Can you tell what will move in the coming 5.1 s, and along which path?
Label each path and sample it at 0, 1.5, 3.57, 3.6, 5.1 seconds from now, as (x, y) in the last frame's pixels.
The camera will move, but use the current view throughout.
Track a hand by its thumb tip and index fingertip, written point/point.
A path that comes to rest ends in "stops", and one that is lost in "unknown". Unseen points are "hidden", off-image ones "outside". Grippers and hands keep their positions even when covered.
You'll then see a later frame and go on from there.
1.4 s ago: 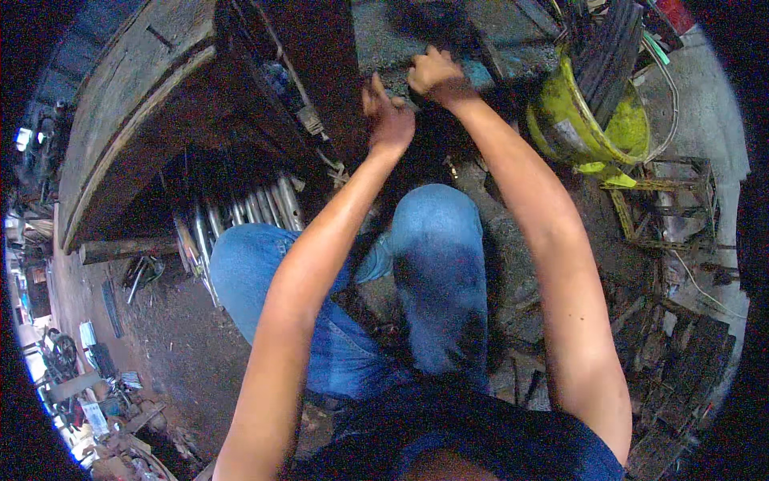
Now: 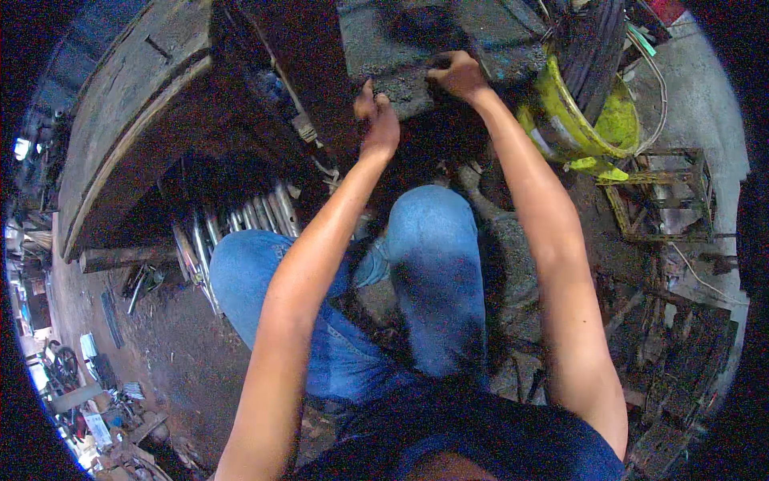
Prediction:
small dark metal piece: (441, 63) (461, 118) (379, 91) (380, 91) (530, 239)
left hand: (383, 95)/(367, 83) (361, 91)/(343, 89) (353, 94)/(365, 88) (354, 93)/(365, 88) (338, 82)/(348, 77)
right hand: (433, 68)/(437, 59) (449, 121)/(458, 99) (390, 100)/(381, 84) (391, 102)/(382, 86) (534, 234)/(534, 227)

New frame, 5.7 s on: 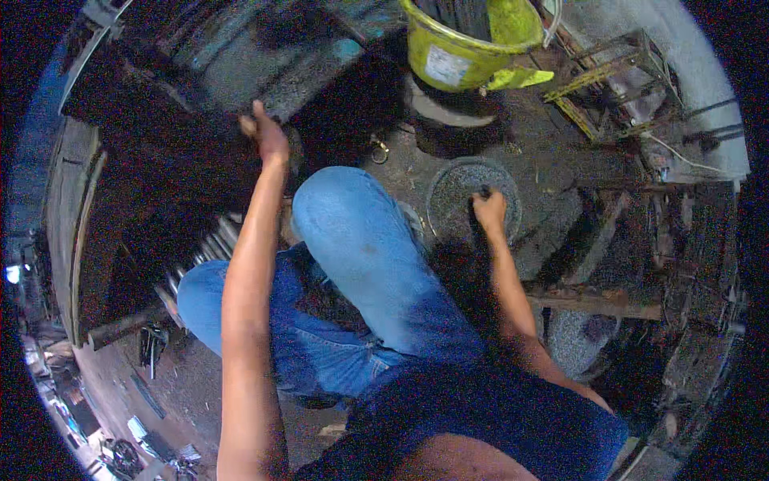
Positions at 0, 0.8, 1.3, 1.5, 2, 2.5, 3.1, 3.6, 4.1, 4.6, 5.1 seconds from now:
small dark metal piece: (484, 192) (301, 74) (270, 79) (260, 87) (270, 95) (276, 100) (293, 66) (284, 84) (280, 96) (318, 61) (473, 178)
left hand: (257, 103)/(240, 109) (279, 120)/(250, 109) (257, 108)/(264, 104) (257, 110)/(259, 105) (273, 103)/(256, 103) (281, 106)/(257, 102) (290, 100)/(262, 93) (293, 110)/(260, 92) (279, 121)/(244, 105) (296, 123)/(274, 111) (296, 112)/(271, 97)
right hand: (472, 195)/(484, 189) (293, 85)/(295, 63) (269, 90)/(276, 78) (264, 90)/(269, 79) (273, 105)/(268, 92) (282, 106)/(270, 92) (295, 72)/(285, 58) (293, 96)/(293, 85) (287, 96)/(274, 97) (312, 77)/(303, 64) (464, 181)/(464, 172)

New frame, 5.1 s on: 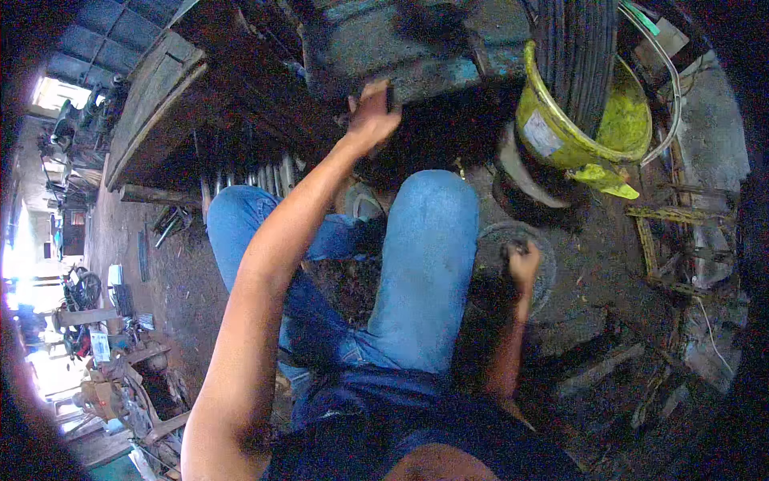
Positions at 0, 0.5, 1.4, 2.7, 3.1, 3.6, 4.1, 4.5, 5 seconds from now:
small dark metal piece: (520, 248) (518, 248) (431, 66) hidden hidden hidden (512, 265) (523, 269) (487, 101)
left hand: (396, 106)/(381, 81) (391, 109)/(377, 81) (388, 136)/(383, 101) (390, 131)/(378, 97) (387, 136)/(376, 98) (397, 121)/(386, 96) (382, 116)/(376, 85) (386, 117)/(373, 85) (393, 127)/(377, 86)
right hand: (511, 246)/(517, 238) (505, 246)/(515, 244) (425, 82)/(431, 68) (419, 87)/(414, 82) (414, 76)/(414, 72) (461, 70)/(461, 60) (506, 264)/(507, 262) (511, 269)/(518, 269) (477, 104)/(489, 91)

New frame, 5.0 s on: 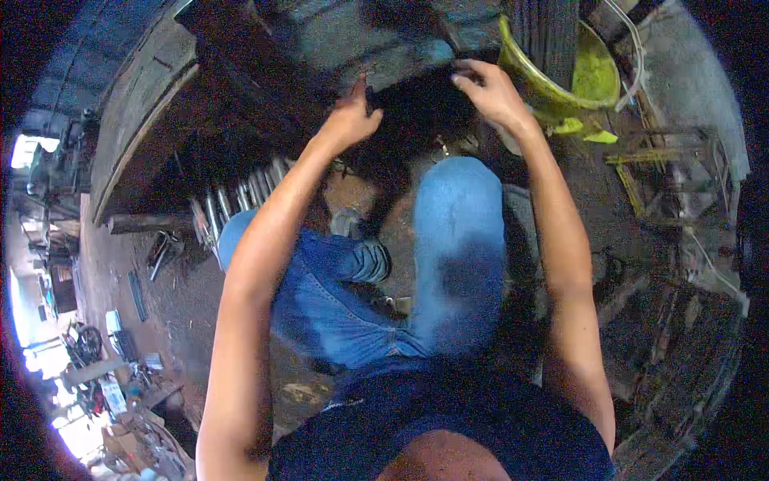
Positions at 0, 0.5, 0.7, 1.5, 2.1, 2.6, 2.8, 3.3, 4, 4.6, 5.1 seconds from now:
small dark metal piece: (466, 75) (436, 27) (429, 22) (302, 81) (303, 77) (304, 74) (308, 73) (315, 70) (307, 70) hidden hidden
left hand: (379, 112)/(359, 76) (387, 100)/(359, 78) (388, 103)/(358, 83) (392, 112)/(366, 103) (391, 110)/(356, 90) stops
right hand: (459, 79)/(466, 66) (436, 34)/(443, 17) (428, 30)/(431, 13) (313, 87)/(317, 79) (324, 67)/(327, 60) (321, 70)/(321, 66) (333, 70)/(330, 63) (323, 72)/(330, 62) (320, 67)/(318, 61) (291, 56)/(306, 55) (283, 48)/(294, 51)

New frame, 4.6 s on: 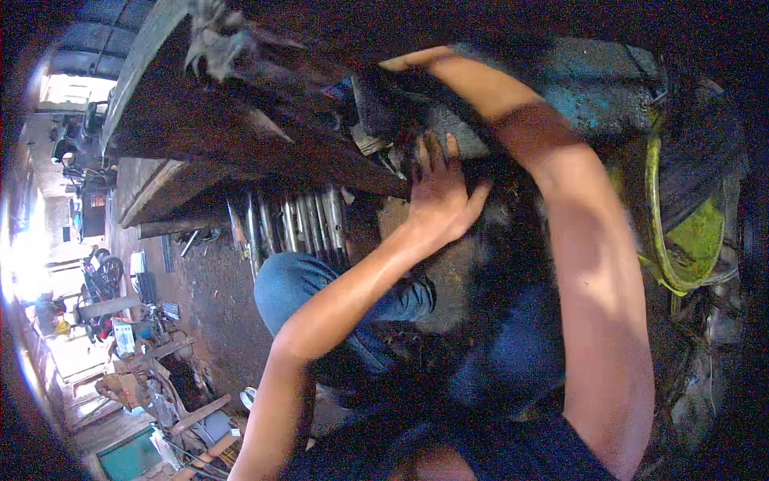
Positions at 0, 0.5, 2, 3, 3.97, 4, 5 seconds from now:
small dark metal piece: hidden hidden hidden (456, 73) (505, 74) (481, 83) (538, 61)
left hand: (483, 182)/(444, 135) (488, 187)/(453, 140) (490, 187)/(445, 141) (493, 190)/(448, 139) stops
right hand: (366, 61)/(385, 59) (357, 46)/(370, 49) (436, 84)/(449, 72) (469, 73)/(490, 70) (490, 80)/(508, 90) (486, 83)/(503, 93) (508, 60)/(526, 71)

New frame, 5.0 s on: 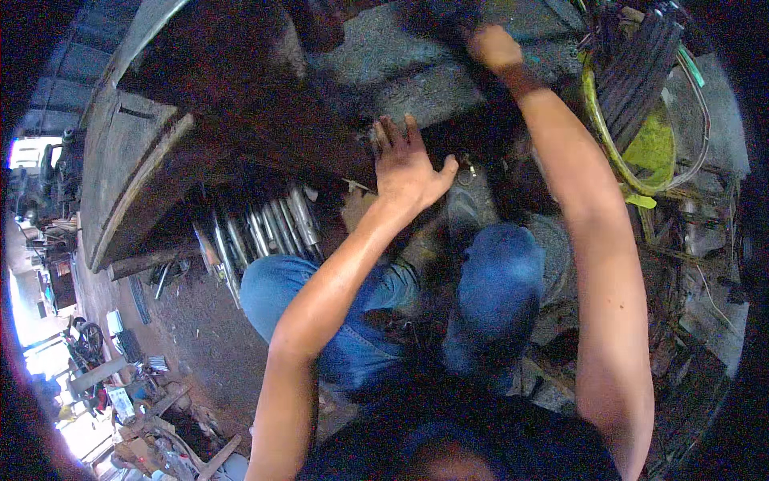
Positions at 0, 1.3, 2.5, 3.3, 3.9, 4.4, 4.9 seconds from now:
right hand: (442, 37)/(460, 44) (407, 36)/(417, 31) (433, 19)/(440, 20) (459, 35)/(470, 33) (449, 28)/(457, 27) (478, 34)/(486, 36) (461, 35)/(466, 35)

